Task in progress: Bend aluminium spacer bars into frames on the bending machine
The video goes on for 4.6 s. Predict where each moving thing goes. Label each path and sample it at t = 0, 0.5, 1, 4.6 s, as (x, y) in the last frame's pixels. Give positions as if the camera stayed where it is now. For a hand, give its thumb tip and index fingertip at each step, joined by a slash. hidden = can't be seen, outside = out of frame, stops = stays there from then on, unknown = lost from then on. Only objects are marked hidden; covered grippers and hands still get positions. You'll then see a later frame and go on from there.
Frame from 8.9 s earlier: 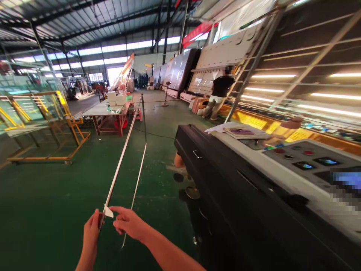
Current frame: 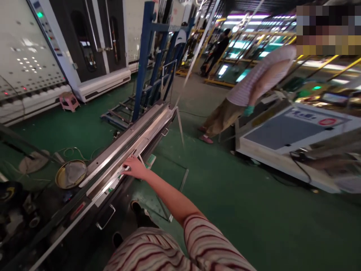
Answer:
large rectangular aluminium spacer frame: (121, 154) (138, 124) (135, 126) outside
right hand: (121, 175)/(125, 169) (140, 134)/(142, 133) (148, 122)/(151, 119) outside

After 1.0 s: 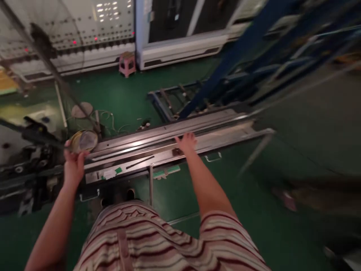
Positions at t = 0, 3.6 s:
large rectangular aluminium spacer frame: (141, 139) outside
left hand: (82, 154)/(69, 143) outside
right hand: (175, 137)/(185, 133) outside

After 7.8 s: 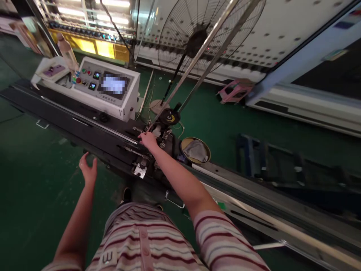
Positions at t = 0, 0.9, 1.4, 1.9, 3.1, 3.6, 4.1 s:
large rectangular aluminium spacer frame: hidden outside outside (337, 203) outside outside (225, 157)
left hand: (96, 159)/(88, 153) (310, 184)/(275, 160) outside (284, 173)/(279, 151) unknown

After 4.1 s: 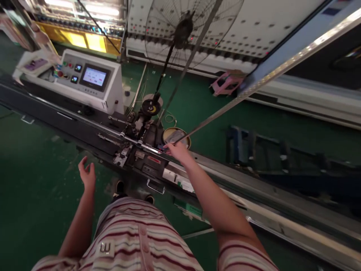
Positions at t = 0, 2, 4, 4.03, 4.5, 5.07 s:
large rectangular aluminium spacer frame: (169, 135) outside (181, 132) (176, 130) (122, 113) (82, 112)
left hand: (93, 163)/(86, 157) (315, 183)/(309, 160) unknown

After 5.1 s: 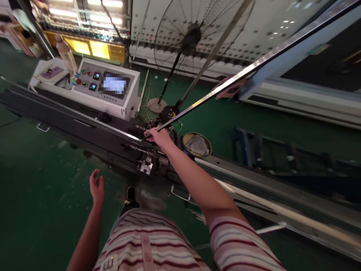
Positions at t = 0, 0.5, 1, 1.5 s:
large rectangular aluminium spacer frame: (147, 124) (156, 262) hidden hidden
left hand: (102, 177)/(97, 171) outside unknown

